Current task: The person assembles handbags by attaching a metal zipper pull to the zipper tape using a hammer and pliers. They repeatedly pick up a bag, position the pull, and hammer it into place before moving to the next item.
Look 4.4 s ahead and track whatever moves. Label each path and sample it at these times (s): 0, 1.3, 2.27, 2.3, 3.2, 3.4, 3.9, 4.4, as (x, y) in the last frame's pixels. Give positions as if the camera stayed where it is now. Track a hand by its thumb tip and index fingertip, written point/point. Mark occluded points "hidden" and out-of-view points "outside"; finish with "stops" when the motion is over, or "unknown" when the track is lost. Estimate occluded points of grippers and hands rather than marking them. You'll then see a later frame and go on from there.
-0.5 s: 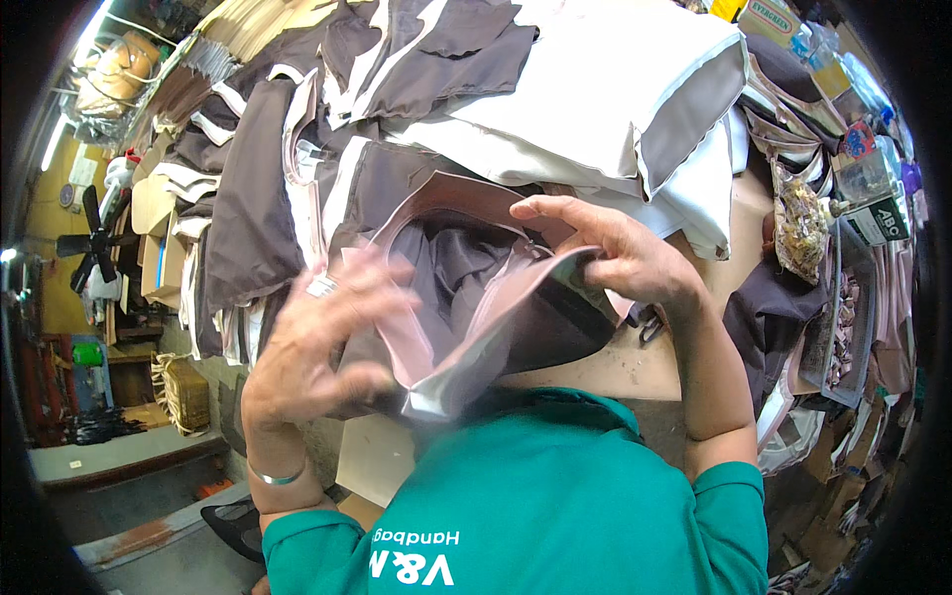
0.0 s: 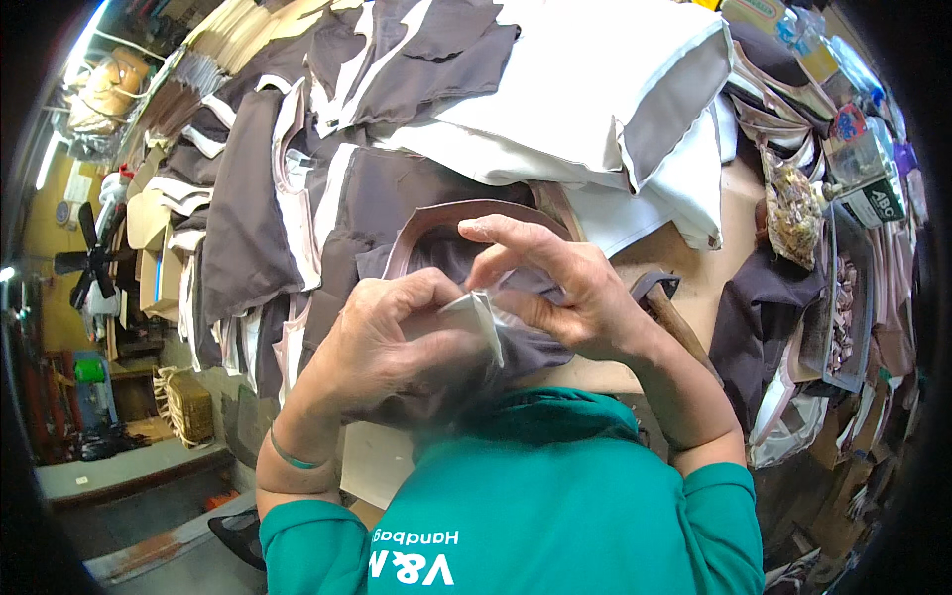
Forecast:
brown fabric bag with pink trim: (454, 305) (515, 313) (524, 296) (528, 295) (481, 299) (500, 304) stops
small black scissors: (645, 321) (645, 321) (666, 283) (668, 285) (627, 327) (612, 347) (604, 358) (605, 354)
wooden-handled hammer: (672, 320) (673, 319) (714, 324) stops
left hand: (479, 350)/(463, 322) (469, 354)/(459, 306) (565, 334)/(559, 314) (567, 336)/(562, 315) (574, 328)/(570, 311) (575, 330)/(567, 317) (574, 337)/(567, 323) (582, 337)/(572, 327)
right hand: (503, 312)/(471, 223) (697, 300)/(693, 286) (637, 322)/(646, 297) (635, 323)/(644, 299) (642, 312)/(606, 315) (626, 320)/(585, 334) (605, 332)/(583, 349) (601, 323)/(582, 341)

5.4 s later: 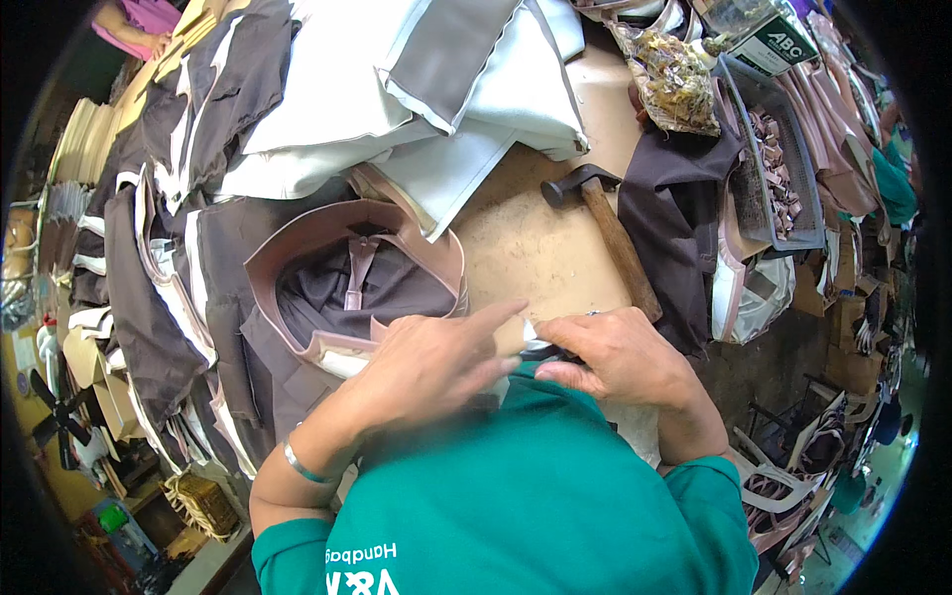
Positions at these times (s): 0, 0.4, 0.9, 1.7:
small black scissors: (550, 351) (558, 346) (594, 317) (496, 261)
left hand: (496, 365)/(512, 310) (524, 337)/(521, 321) (525, 336)/(517, 328) (465, 402)/(453, 378)
right hand: (545, 375)/(547, 341) (559, 379)/(555, 311) (587, 335)/(587, 256) (528, 279)/(505, 261)

